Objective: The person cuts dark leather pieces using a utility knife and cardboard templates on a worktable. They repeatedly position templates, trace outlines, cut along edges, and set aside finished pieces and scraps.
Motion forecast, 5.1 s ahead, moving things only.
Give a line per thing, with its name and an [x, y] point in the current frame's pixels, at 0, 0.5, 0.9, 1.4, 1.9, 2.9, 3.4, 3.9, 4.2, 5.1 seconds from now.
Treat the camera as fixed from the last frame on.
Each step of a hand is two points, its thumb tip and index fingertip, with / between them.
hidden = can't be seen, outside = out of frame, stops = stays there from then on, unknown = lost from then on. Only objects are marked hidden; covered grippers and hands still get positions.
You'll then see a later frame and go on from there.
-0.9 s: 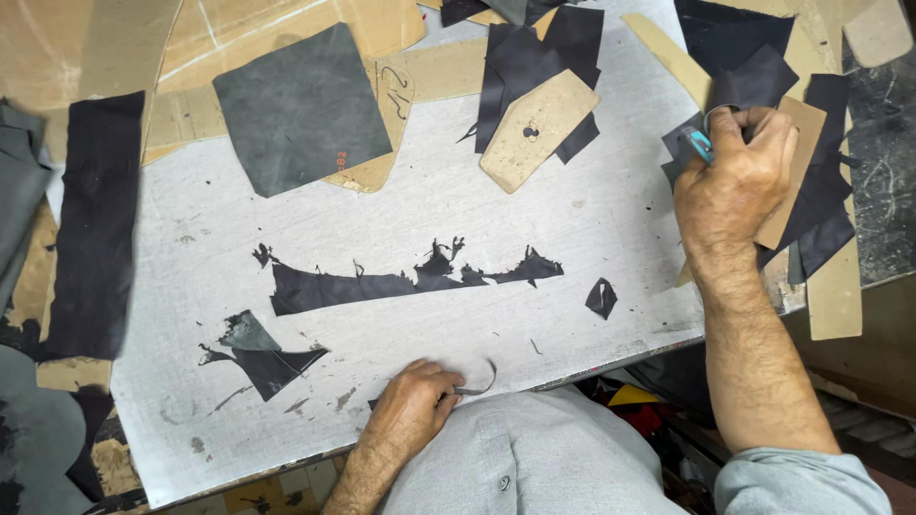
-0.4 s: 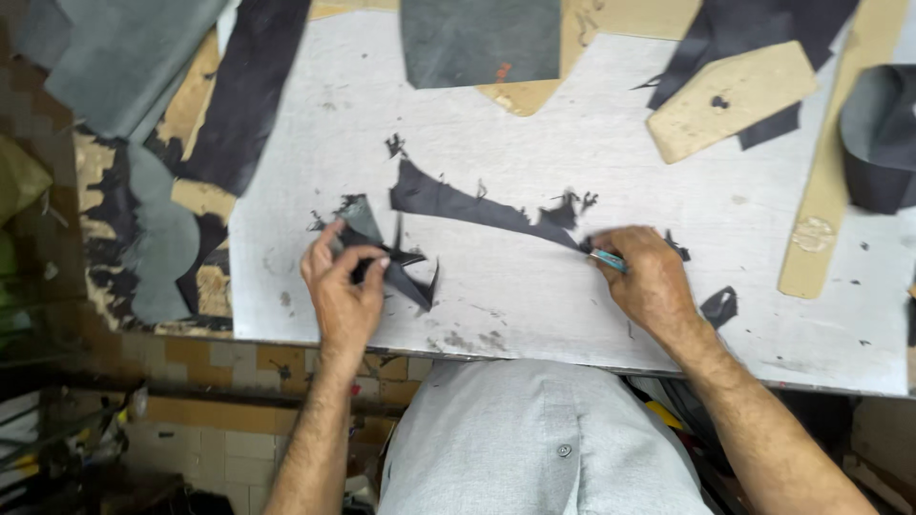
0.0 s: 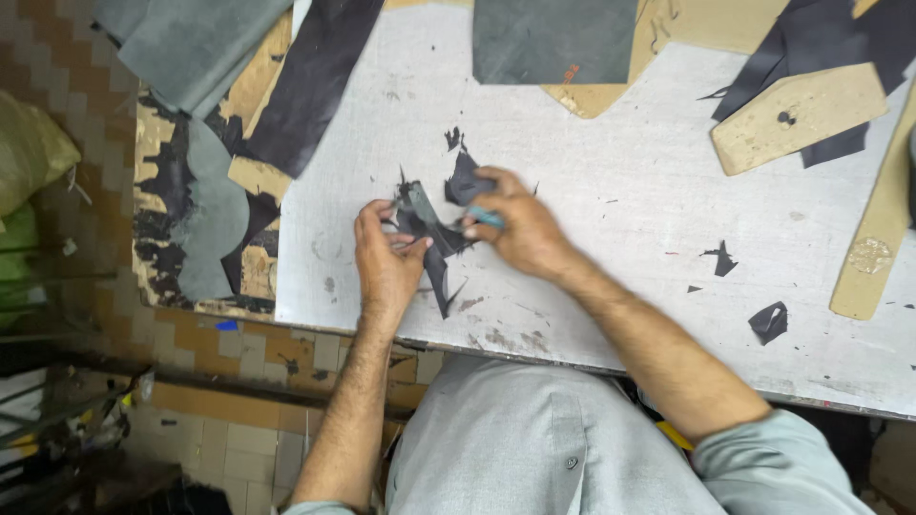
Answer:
teal utility knife: [485, 217] [589, 255] [791, 389] [907, 152] outside [778, 215] [789, 197] [789, 197] [795, 197] [792, 188]
long ragged dark leather scrap: [468, 180] [544, 205] [723, 334] hidden hidden hidden hidden hidden hidden hidden
grey and black leather scrap: [422, 217] [570, 270] hidden hidden hidden hidden hidden hidden hidden hidden
squarish dark leather offcut: hidden hidden outside outside outside [627, 203] [636, 210] [631, 203] [628, 203] [625, 210]
left hand: [423, 244]/[388, 205] [487, 248]/[486, 204] [660, 360]/[698, 304] [639, 265]/[629, 233] outside [580, 220]/[574, 183] [607, 223]/[614, 160] [624, 207]/[624, 121] [628, 178]/[600, 140] [610, 158]/[605, 155]
right hand: [467, 240]/[466, 229] [602, 267]/[597, 233] [778, 409]/[785, 375] [820, 174]/[834, 155] outside [718, 218]/[722, 193] [762, 192]/[776, 183] [759, 190]/[775, 184] [758, 193]/[774, 184] [744, 199]/[774, 195]

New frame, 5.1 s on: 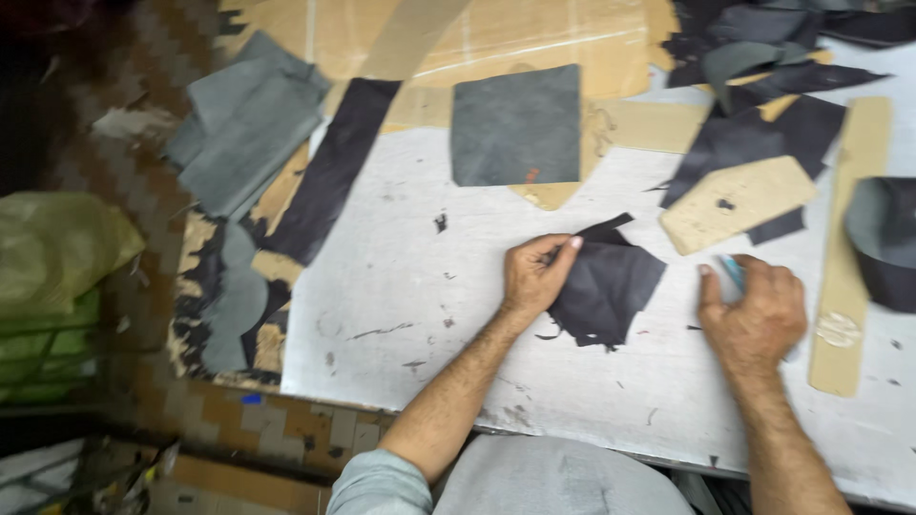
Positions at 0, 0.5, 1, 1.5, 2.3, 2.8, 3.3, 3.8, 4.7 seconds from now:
teal utility knife: [731, 269] [738, 271] [746, 274] [754, 277] stops
squarish dark leather offcut: [604, 286] [458, 195] [267, 115] stops
large dark leather sheet with grey back: [866, 24] [866, 24] [866, 24] [866, 24] [895, 6] outside outside [897, 315] [700, 352]
left hand: [576, 243]/[573, 240] [409, 175]/[419, 169] [187, 105]/[162, 106] [550, 318]/[549, 297] [543, 333]/[543, 320] [542, 333]/[542, 319] [552, 328]/[545, 301] [656, 195]/[614, 122] [405, 297]/[413, 291]

